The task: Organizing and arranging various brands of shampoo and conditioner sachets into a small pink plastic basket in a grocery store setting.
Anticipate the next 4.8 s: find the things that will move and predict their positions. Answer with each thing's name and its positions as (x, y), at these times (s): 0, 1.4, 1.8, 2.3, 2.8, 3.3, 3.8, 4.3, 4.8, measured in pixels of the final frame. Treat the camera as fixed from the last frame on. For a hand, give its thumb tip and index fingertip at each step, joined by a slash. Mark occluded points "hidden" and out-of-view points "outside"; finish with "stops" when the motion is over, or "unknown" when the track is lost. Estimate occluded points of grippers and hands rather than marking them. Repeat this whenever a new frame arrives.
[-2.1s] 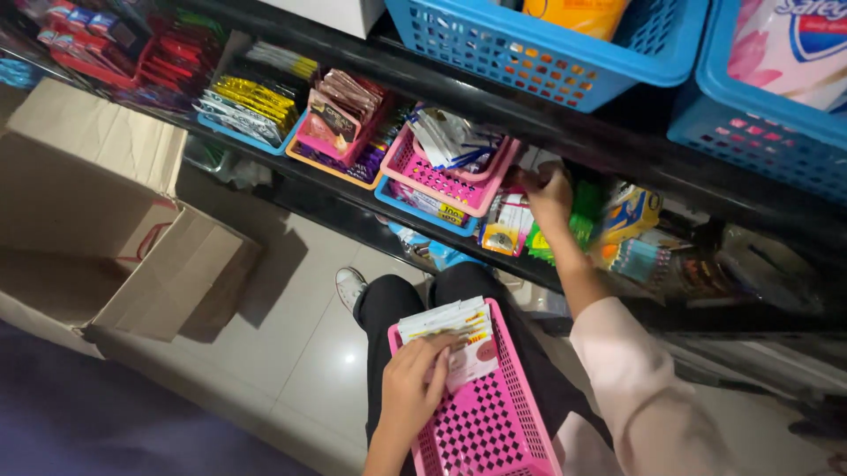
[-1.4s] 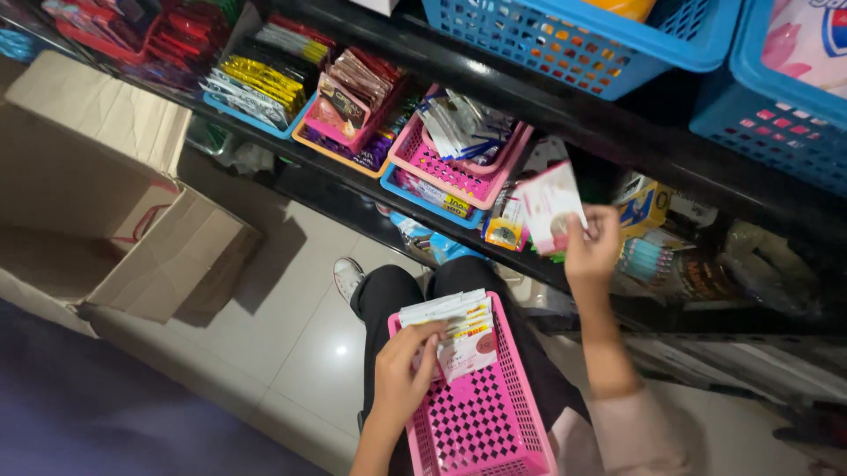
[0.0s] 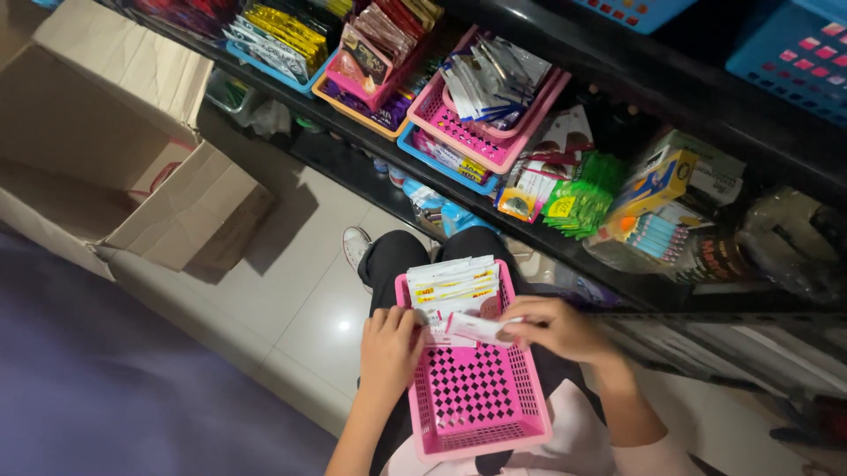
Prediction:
white and pink Dove sachet: (482, 328) (468, 320) (472, 317) (483, 311) (490, 309) (488, 308) (487, 314) hidden hidden
white and pink Dove sachet: hidden hidden hidden hidden (556, 136) (545, 163) (566, 172) (502, 281) (509, 304)
left hand: (426, 330)/(418, 322) (470, 366)/(481, 329) (470, 363)/(485, 324) (491, 345)/(494, 318) (473, 302)/(479, 282) (472, 299)/(479, 282) (468, 296)/(475, 282) (468, 305)/(465, 271) (461, 344)/(448, 335)
right hand: (511, 326)/(503, 327) (495, 299)/(498, 289) (500, 295)/(503, 287) (550, 189)/(559, 182) (541, 146)/(571, 129) (546, 177)/(556, 176) (575, 183)/(580, 186) (539, 268)/(534, 276) (545, 292)/(535, 285)

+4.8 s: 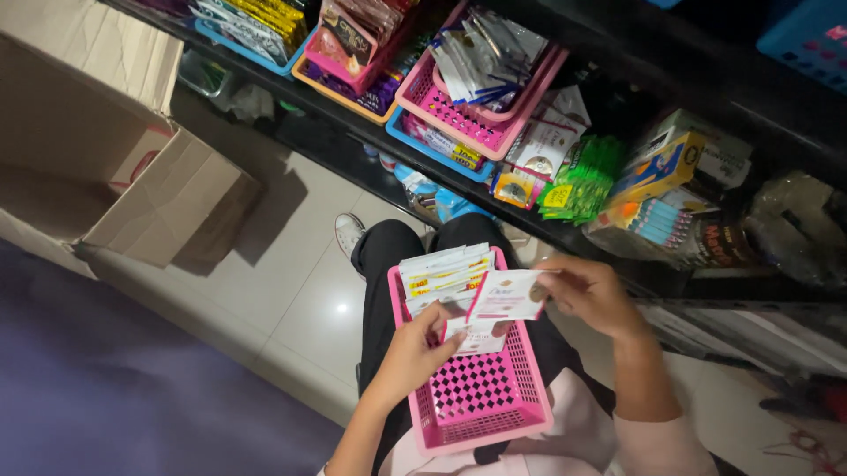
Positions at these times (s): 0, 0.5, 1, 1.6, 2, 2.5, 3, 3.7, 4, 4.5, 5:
white and pink Dove sachet: (510, 296) (500, 313) (474, 322) (474, 319) (493, 317) (497, 318) (486, 331) hidden hidden hidden hidden
white and pink Dove sachet: (544, 148) (544, 148) (544, 148) (544, 148) (547, 146) (552, 150) (523, 277) (465, 326) (477, 321) (543, 265) (490, 344)
white and pink Dove sachet: hidden hidden hidden hidden hidden hidden hidden (444, 343) (451, 356) (466, 322) (457, 324)
left hand: (461, 337)/(448, 329) (436, 332)/(430, 318) (426, 329)/(418, 314) (426, 326)/(415, 306) (470, 302)/(465, 285) (480, 293)/(479, 279) (478, 283)/(464, 243) (438, 317)/(428, 310) (453, 338)/(448, 309) (464, 338)/(456, 322) (433, 338)/(434, 322)
right hand: (546, 282)/(536, 275) (542, 301)/(531, 298) (499, 315)/(491, 311) (508, 304)/(501, 295) (541, 158)/(569, 133) (552, 150)/(578, 122) (525, 267)/(527, 241) (490, 308)/(486, 296) (506, 298)/(502, 285) (578, 255)/(580, 240) (515, 322)/(508, 311)

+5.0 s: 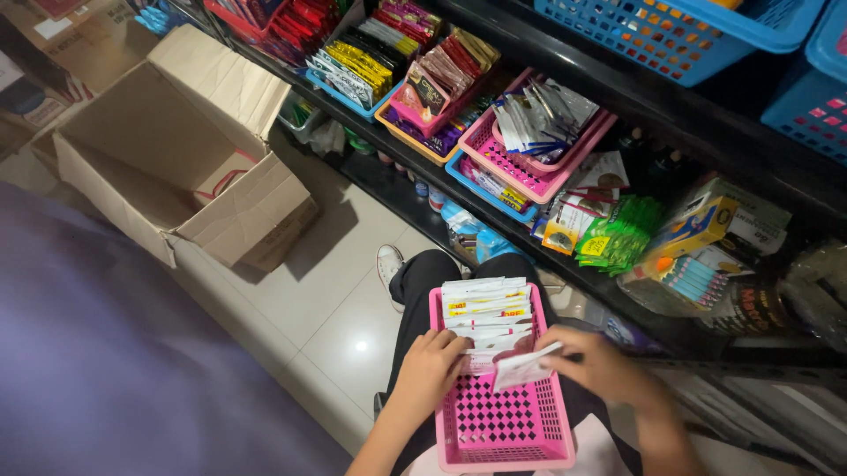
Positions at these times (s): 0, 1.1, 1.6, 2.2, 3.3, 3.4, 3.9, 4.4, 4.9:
white and pink Dove sachet: (525, 368) (501, 355) (537, 339) (534, 336) hidden hidden hidden hidden hidden
white and pink Dove sachet: hidden (596, 202) (596, 202) (577, 196) (496, 308) (501, 319) (512, 333) (525, 326) (502, 347)
left hand: (465, 363)/(468, 347) (460, 353)/(461, 331) (522, 341)/(523, 317) (518, 325)/(520, 306) (449, 291)/(477, 293) (462, 306)/(481, 297) (492, 346)/(477, 335) (468, 360)/(471, 342) (463, 353)/(467, 338)
right hand: (545, 362)/(539, 350) (522, 359)/(526, 340) (574, 233)/(601, 207) (561, 204)/(580, 183) (532, 339)/(513, 329) (535, 345)/(516, 331) (526, 327)/(528, 313) (562, 328)/(558, 324) (523, 356)/(521, 350)

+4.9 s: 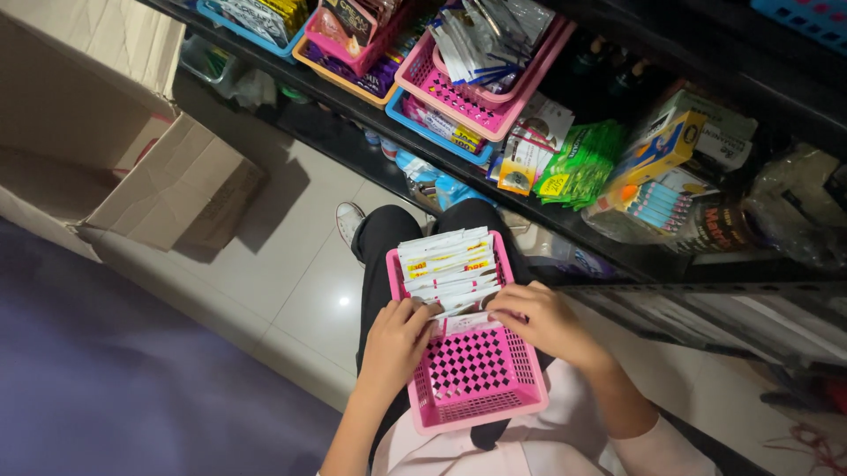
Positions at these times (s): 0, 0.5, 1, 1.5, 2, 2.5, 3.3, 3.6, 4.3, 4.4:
white and pink Dove sachet: (468, 321) (474, 318) (498, 314) (490, 314) hidden hidden hidden hidden hidden hidden
white and pink Dove sachet: (548, 116) (548, 116) (557, 120) (566, 139) (519, 266) (476, 280) (482, 306) (465, 312) (463, 320) (462, 322)
left hand: (434, 326)/(436, 310) (444, 330)/(451, 307) (470, 295)/(478, 278) (457, 291)/(459, 281) (477, 288)/(469, 247) (453, 294)/(447, 269) (433, 318)/(428, 299) (419, 315)/(416, 298) (446, 328)/(444, 291) (443, 327)/(448, 290)
right hand: (496, 319)/(493, 312) (494, 316)/(497, 291) (539, 170)/(552, 127) (573, 152)/(559, 133) (543, 273)/(520, 285) (515, 257)/(500, 245) (520, 281)/(511, 275) (493, 292)/(489, 288) (498, 294)/(501, 282) (496, 299)/(498, 272)

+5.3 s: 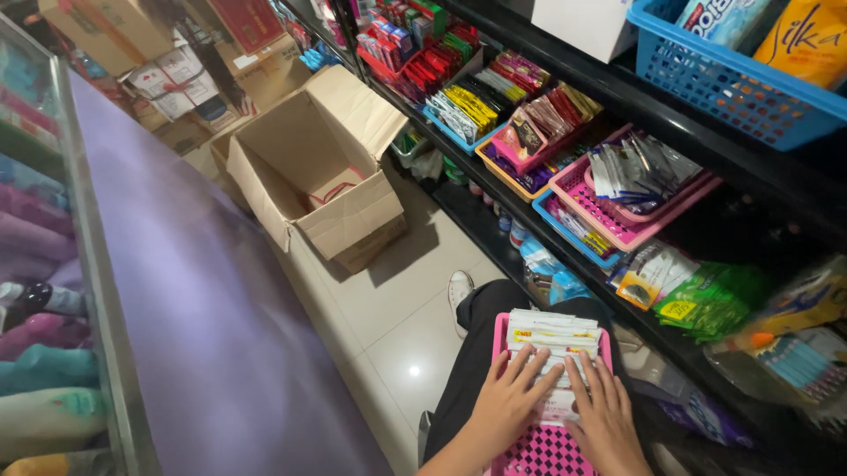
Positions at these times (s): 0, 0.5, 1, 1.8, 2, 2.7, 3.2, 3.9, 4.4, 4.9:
white and pink Dove sachet: (559, 403) (576, 416) (587, 413) (588, 415) (604, 410) stops
white and blue Dove sachet: hidden hidden (633, 307) (637, 346) (603, 362) (557, 421) (484, 406) (503, 348) (522, 361) (529, 347)
white and yellow Dove sachet: (644, 283) (644, 283) (647, 304) (687, 344) (666, 368) (645, 392) (623, 395) (680, 320) (660, 302) (709, 350)
pink Dove sachets with yellow stripe: hidden hidden hidden hidden (662, 283) (662, 283) (662, 283) (662, 283) (642, 304) (682, 321)
left hand: (534, 410)/(560, 365) (551, 410)/(556, 362) (563, 394)/(567, 357) (556, 377)/(561, 347) (574, 368)/(572, 330) (546, 413)/(550, 400) (466, 390)/(468, 375) (493, 345)/(490, 322) (503, 370)/(515, 342) (513, 374)/(527, 325)
right hand: (567, 422)/(567, 357) (617, 390)/(642, 356) (616, 303)/(668, 289) (658, 353)/(676, 341) (640, 388)/(648, 363) (644, 409)/(628, 392) (625, 408)/(614, 395) (658, 316)/(680, 312) (637, 303)/(671, 303) (679, 354)/(682, 347)

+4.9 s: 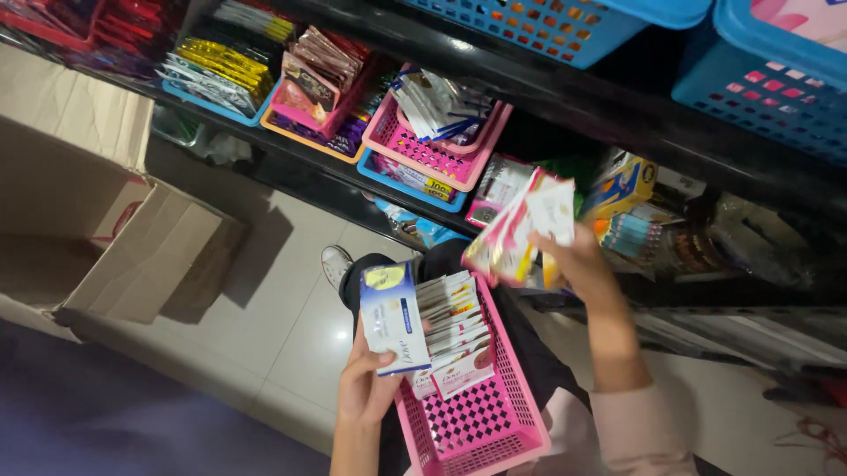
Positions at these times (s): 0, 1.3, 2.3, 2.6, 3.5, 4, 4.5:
white and blue Dove sachet: (394, 317) (395, 309) (374, 318) (383, 316) (432, 308) (454, 298) (426, 311)
white and yellow Dove sachet: (552, 225) (559, 284) (546, 281) (514, 218) (495, 195) stops
pink Dove sachets with yellow stripe: (511, 235) (516, 300) (435, 324) (441, 324) (540, 284) (557, 257) (510, 109)
left hand: (388, 359)/(385, 292) (435, 321)/(429, 303) (421, 331)/(411, 310) (431, 330)/(420, 309) (434, 304)/(446, 293) (458, 295)/(447, 266) (427, 307)/(412, 278)
right hand: (533, 234)/(534, 223) (533, 300)/(530, 281) (548, 275)/(547, 256) (521, 220)/(531, 195) (547, 282)/(543, 280) (559, 254)/(556, 238) (542, 68)/(537, 51)

